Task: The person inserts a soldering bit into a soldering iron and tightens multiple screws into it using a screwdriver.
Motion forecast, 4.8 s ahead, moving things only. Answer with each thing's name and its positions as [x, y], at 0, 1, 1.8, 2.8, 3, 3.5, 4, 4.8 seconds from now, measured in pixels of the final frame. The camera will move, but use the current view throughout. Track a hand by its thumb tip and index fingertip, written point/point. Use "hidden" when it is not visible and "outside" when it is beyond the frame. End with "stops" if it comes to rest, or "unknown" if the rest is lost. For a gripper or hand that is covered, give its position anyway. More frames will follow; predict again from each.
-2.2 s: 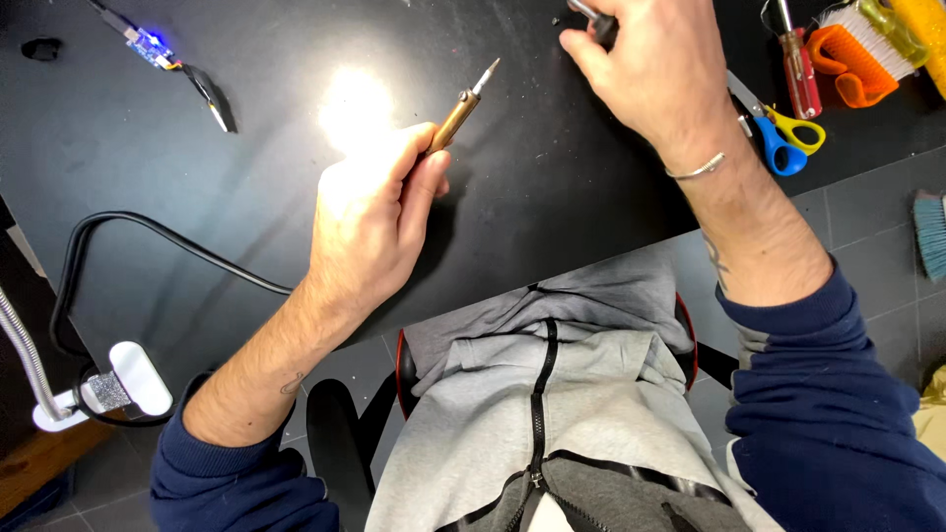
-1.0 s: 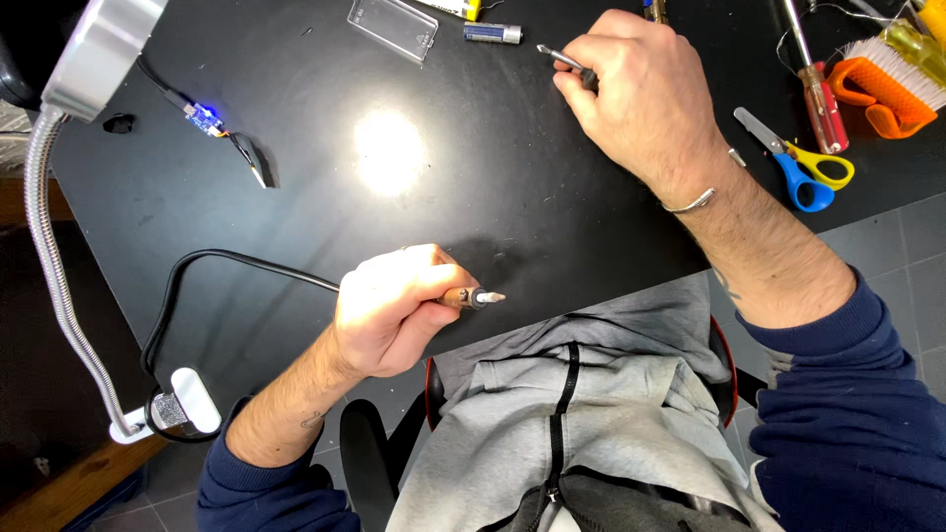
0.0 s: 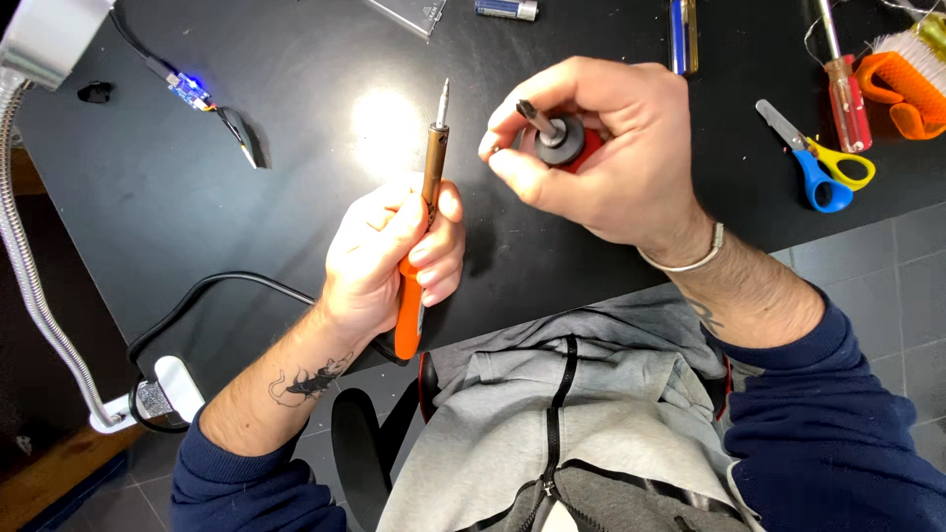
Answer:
stubby red and black screwdriver: [559, 139] [534, 143] [500, 138] [499, 143] [500, 142] [506, 148] [507, 150] [508, 129]
tiny metal screw: [494, 149] [465, 149] [438, 136] hidden hidden hidden hidden hidden
left hand: [419, 201]/[456, 213] [438, 211]/[469, 222] [420, 212]/[454, 207] [438, 213]/[456, 198] [439, 210]/[455, 200] [441, 210]/[457, 202] [444, 210]/[466, 200] [429, 192]/[459, 186]
right hand: [496, 150]/[498, 136] [468, 144]/[480, 148] [438, 139]/[453, 145] [447, 143]/[458, 144] [449, 134]/[461, 145] [452, 137]/[469, 159] [458, 131]/[473, 158] [470, 107]/[494, 142]

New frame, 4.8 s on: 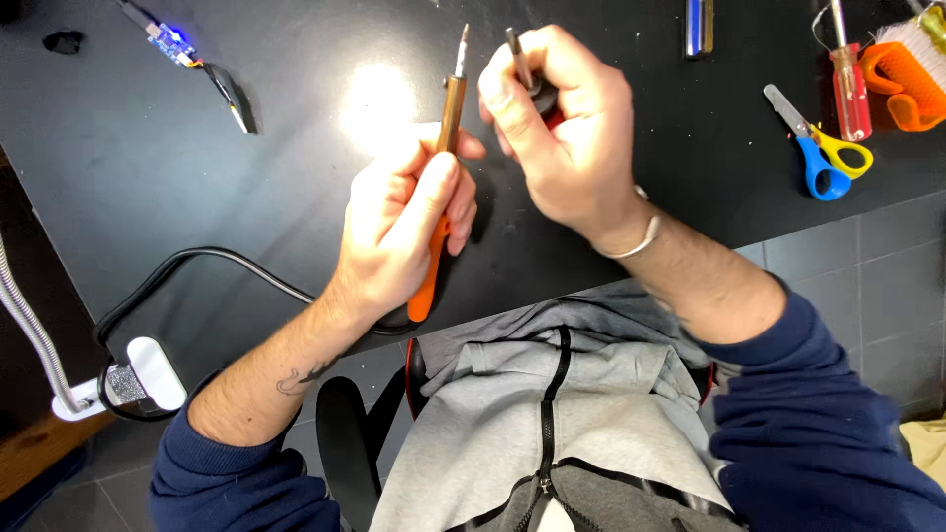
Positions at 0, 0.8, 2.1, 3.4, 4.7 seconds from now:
orange-handled soldering iron: [443, 168] [443, 162] [442, 147] stops
stubby red and black screwdriver: [538, 93] [538, 95] [514, 90] stops
left hand: [448, 160]/[477, 156] [442, 142]/[475, 151] [443, 149]/[465, 129] [448, 151]/[469, 136] [452, 145]/[475, 128]
right hand: [501, 65]/[520, 108] [471, 93]/[494, 90] [465, 99]/[472, 94] stops

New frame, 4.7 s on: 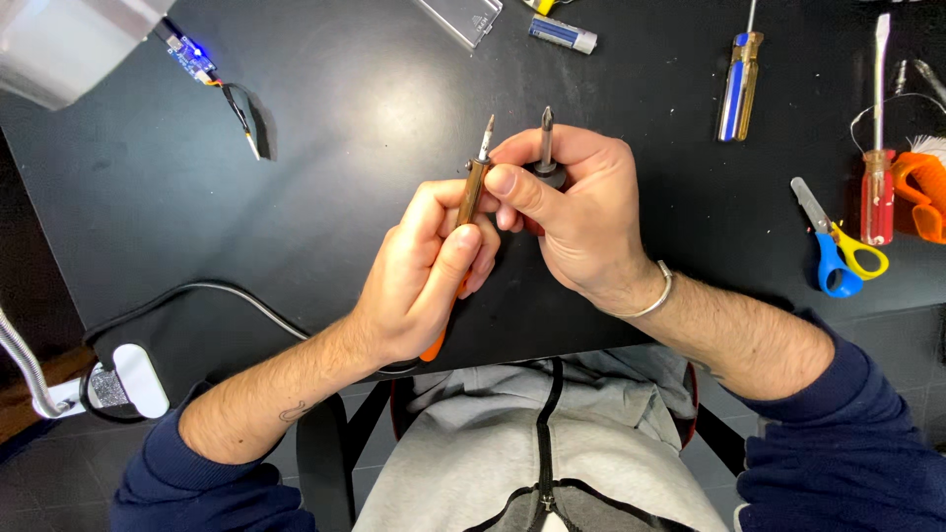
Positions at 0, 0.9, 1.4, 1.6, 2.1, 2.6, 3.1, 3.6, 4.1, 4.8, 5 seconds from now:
orange-handled soldering iron: [463, 231] [461, 233] [461, 235] [461, 234] [462, 233] [461, 232] [462, 232] [462, 232] [466, 236] [456, 223] [446, 209]
left hand: [468, 231]/[493, 207] [468, 232]/[490, 208] [467, 234]/[489, 213] [465, 234]/[490, 210] [469, 232]/[490, 212] [465, 232]/[490, 209] [467, 230]/[491, 210] [467, 230]/[491, 210] [470, 233]/[495, 216] [461, 214]/[489, 199] [459, 193]/[483, 180]
right hand: [491, 171]/[499, 171] [493, 174]/[500, 170] [492, 175]/[500, 177] [494, 175]/[501, 177] [492, 173]/[500, 179] [496, 169]/[498, 169] [497, 173]/[498, 169] [496, 171]/[501, 184] [507, 167]/[510, 197] [506, 153]/[505, 164] [494, 158]/[508, 157]

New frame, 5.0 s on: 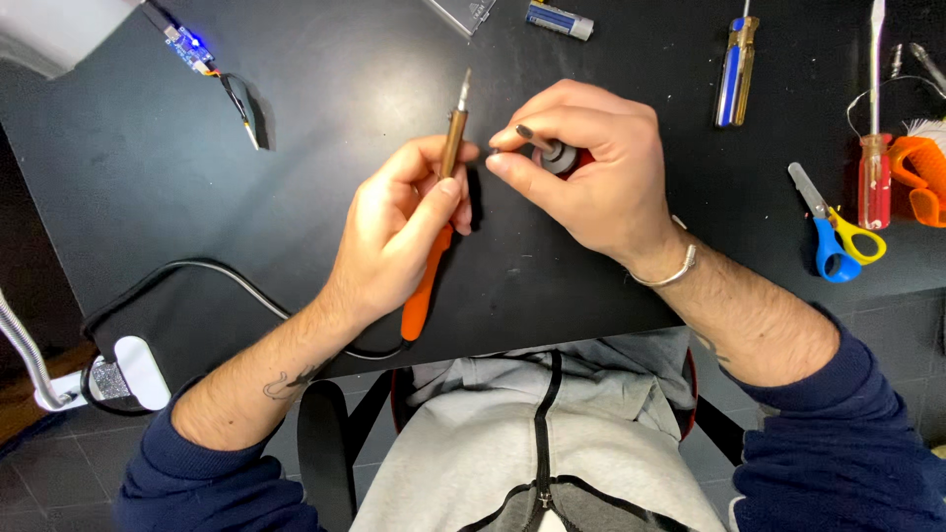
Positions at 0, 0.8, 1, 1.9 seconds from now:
orange-handled soldering iron: [443, 195] [395, 187] [382, 180] [385, 179]
stubby red and black screwdriver: [559, 155] [526, 186] [523, 193] [505, 193]
tiny metal screw: [492, 152] [463, 158] [450, 151] [435, 157]
left hand: [456, 178]/[479, 166] [446, 167]/[457, 166] [428, 158]/[446, 157] [429, 160]/[440, 153]
right hand: [490, 143]/[504, 142] [506, 202]/[521, 154] [500, 184]/[504, 184] [478, 207]/[476, 167]

